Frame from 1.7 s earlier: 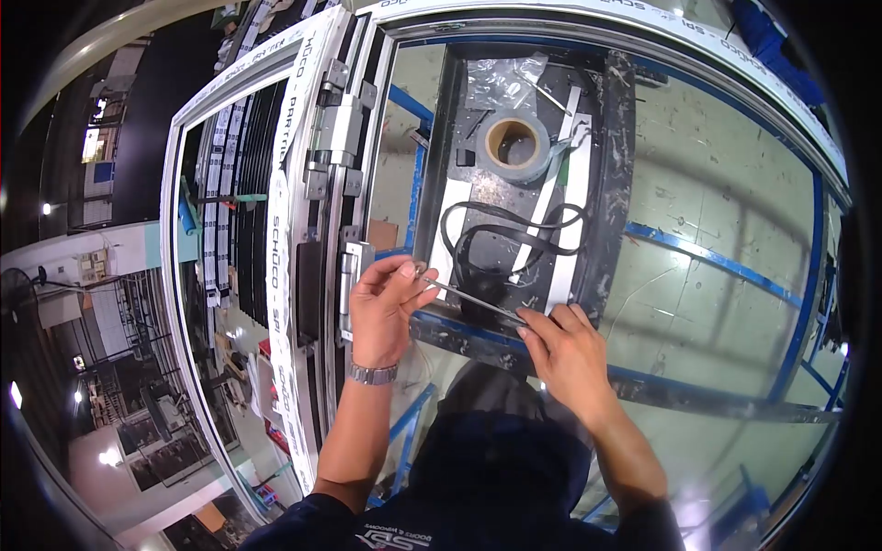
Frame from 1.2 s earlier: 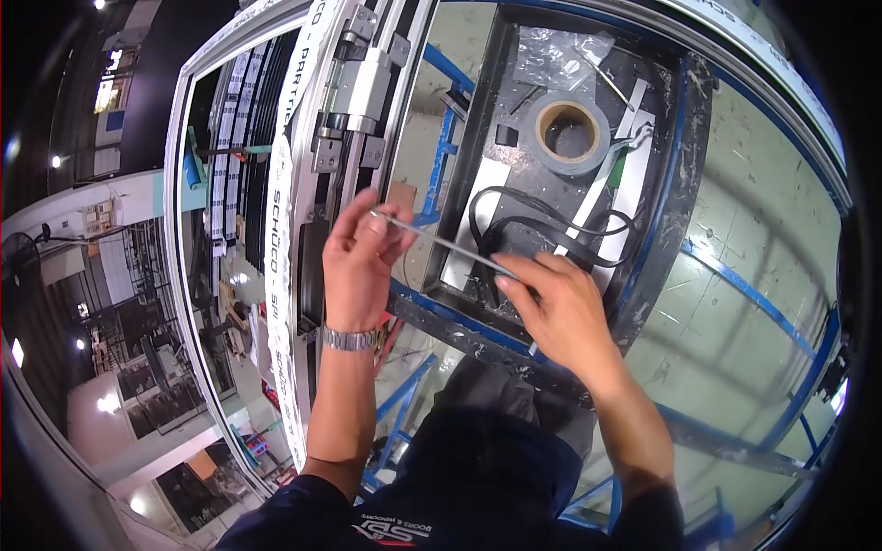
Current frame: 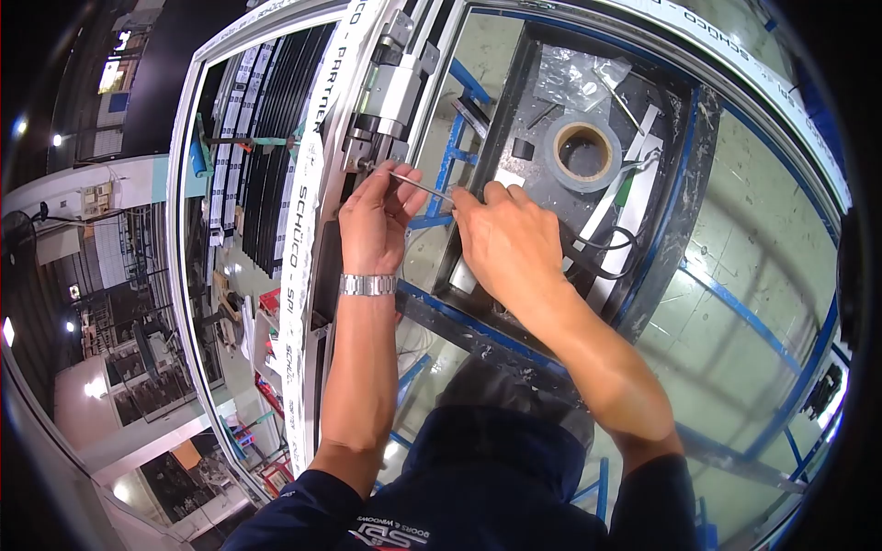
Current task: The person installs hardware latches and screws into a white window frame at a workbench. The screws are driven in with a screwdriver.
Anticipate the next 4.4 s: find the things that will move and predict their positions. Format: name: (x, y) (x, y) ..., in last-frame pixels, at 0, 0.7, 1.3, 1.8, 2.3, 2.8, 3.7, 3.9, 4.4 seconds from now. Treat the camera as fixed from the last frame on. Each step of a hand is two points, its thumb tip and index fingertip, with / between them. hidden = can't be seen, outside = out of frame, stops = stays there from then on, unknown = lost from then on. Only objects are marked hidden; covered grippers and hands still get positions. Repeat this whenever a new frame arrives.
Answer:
red and black T-handle screwdriver: (446, 198) (465, 202) (462, 196) (450, 199) (457, 195) (457, 201) (459, 197) stops
left hand: (380, 169)/(395, 167) (389, 168)/(400, 166) (396, 167)/(402, 169) (407, 183)/(419, 170) (412, 180)/(423, 170) (413, 182)/(421, 177) (414, 177)/(420, 176) (417, 175)/(423, 174) (416, 175)/(422, 169)
right hand: (473, 225)/(473, 201) (518, 212)/(528, 179) (530, 240)/(530, 209) (522, 240)/(502, 212) (510, 228)/(517, 188) (520, 233)/(511, 213) (519, 237)/(522, 206) (514, 232)/(522, 198) (522, 242)/(519, 197)

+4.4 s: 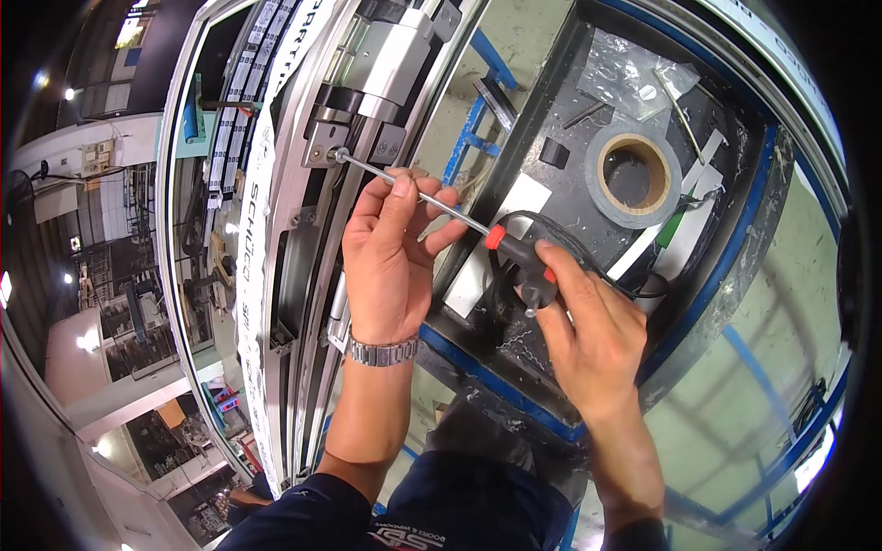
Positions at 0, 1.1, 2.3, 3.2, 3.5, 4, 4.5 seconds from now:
red and black T-handle screwdriver: (466, 220) (464, 223) (461, 219) (461, 231) (460, 234) (461, 229) (518, 267)
left hand: (401, 184)/(411, 175) (384, 178)/(396, 176) (373, 170)/(393, 165) (372, 169)/(388, 176) (367, 168)/(385, 175) (324, 166)/(341, 141) (274, 243)/(281, 227)
right hand: (541, 300)/(552, 244) (542, 299)/(555, 235) (552, 270)/(558, 236) (528, 296)/(539, 260) (543, 279)/(551, 241) (524, 297)/(536, 255) (556, 306)/(572, 284)

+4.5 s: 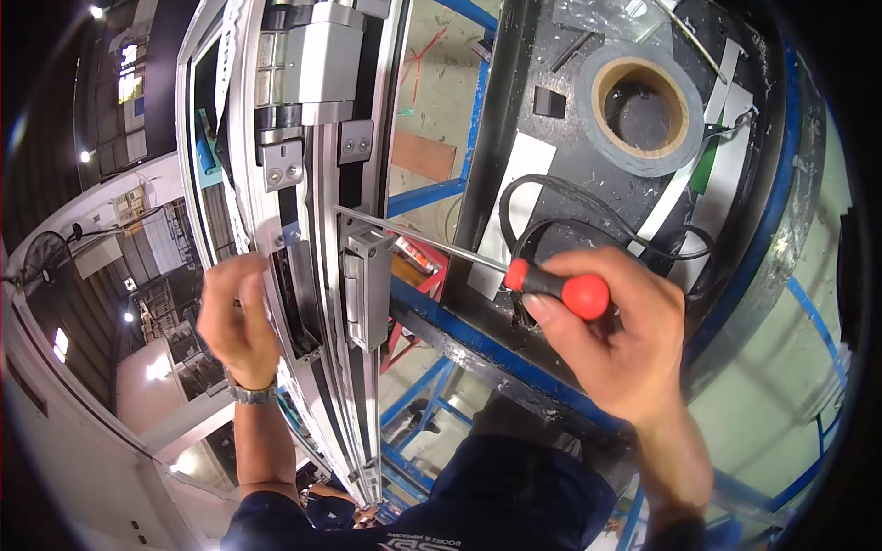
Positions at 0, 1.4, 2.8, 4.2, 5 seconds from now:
red and black T-handle screwdriver: (480, 259) (399, 210) (470, 300) (408, 237) (393, 246)
small silver screw: hidden (276, 278) (319, 217) (290, 172) (289, 172)
left hand: (251, 272)/(253, 257) (266, 290)/(264, 262) (297, 221)/(323, 207) (292, 181)/(325, 162) (293, 185)/(314, 182)
right hand: (538, 301)/(554, 271) (444, 229)/(468, 222) (519, 340)/(543, 314) (459, 290)/(476, 256) (490, 327)/(468, 295)

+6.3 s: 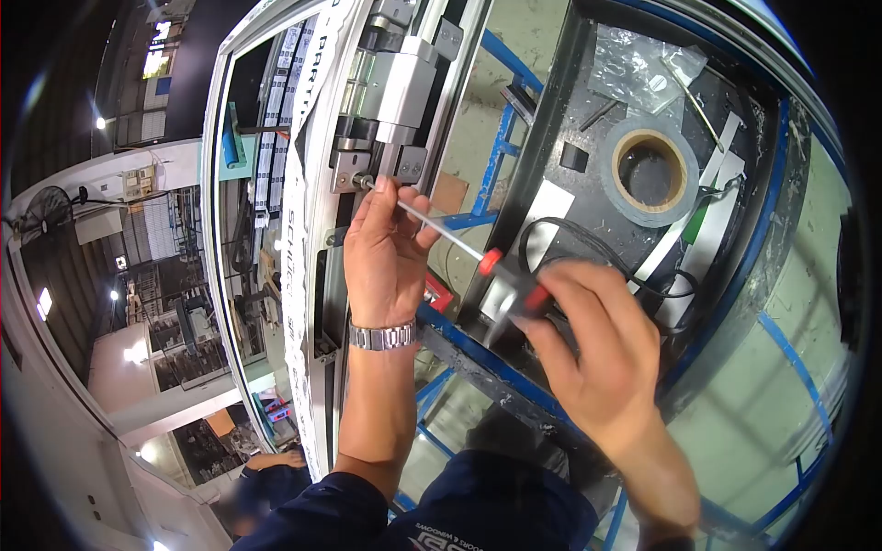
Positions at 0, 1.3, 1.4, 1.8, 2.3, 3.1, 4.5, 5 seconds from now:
red and black T-handle screwdriver: (469, 249) (476, 228) (475, 237) (461, 246) (464, 241) (480, 268) (449, 260) (423, 250)
small silver screw: (365, 180) (355, 185) (354, 190) (324, 231) hidden hidden hidden (317, 208)
left hand: (378, 187)/(394, 186) (405, 195)/(422, 177) (433, 217)/(445, 199) (423, 213)/(438, 213) (425, 213)/(440, 206) (430, 224)/(446, 215) (411, 210)/(429, 207) (405, 217)/(421, 209)
right hand: (549, 299)/(558, 270) (554, 257)/(531, 307) (557, 274)/(549, 293) (569, 293)/(567, 288) (507, 285)/(531, 270) (534, 345)/(538, 275) (486, 324)/(505, 267) (470, 328)/(481, 262)

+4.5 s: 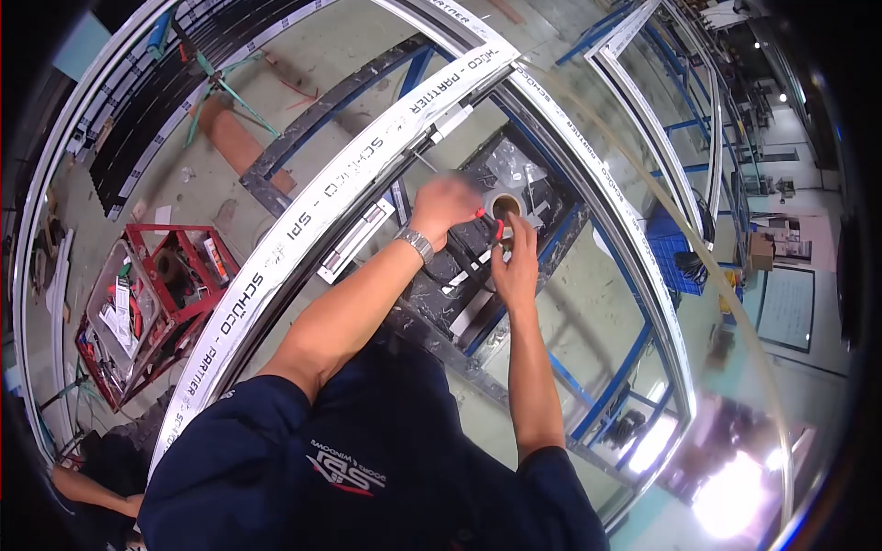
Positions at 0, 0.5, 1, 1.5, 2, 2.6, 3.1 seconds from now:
left hand: (460, 184)/(464, 187) (459, 186)/(460, 186) (455, 179)/(456, 176) (453, 176)/(453, 177) (451, 175)/(453, 175) (447, 172)/(448, 174) (447, 167)/(448, 170)
right hand: (501, 234)/(511, 217) (499, 233)/(509, 213) (497, 226)/(481, 230) (502, 227)/(484, 239) (506, 230)/(507, 226) (502, 226)/(484, 238) (506, 244)/(520, 227)

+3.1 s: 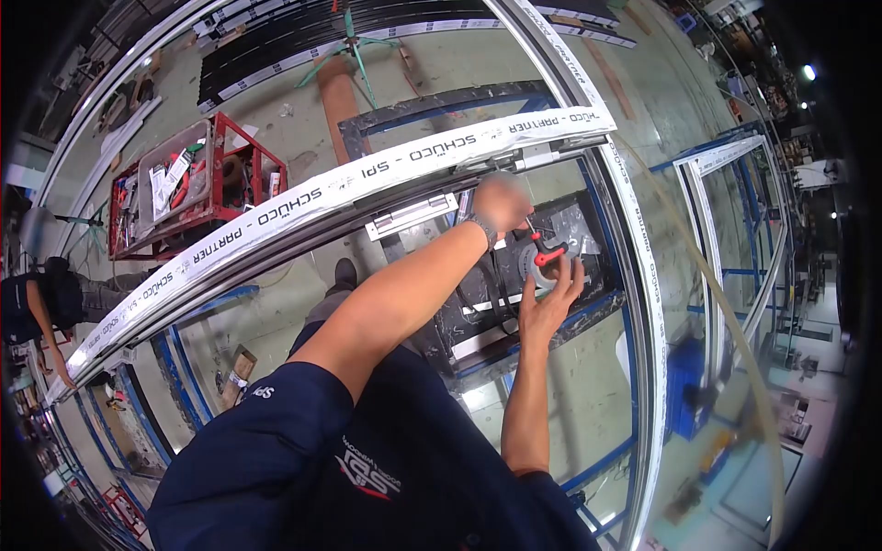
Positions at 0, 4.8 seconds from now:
left hand: (520, 189)/(519, 193) (135, 359)/(143, 364)
right hand: (543, 271)/(561, 261) (224, 401)/(225, 378)

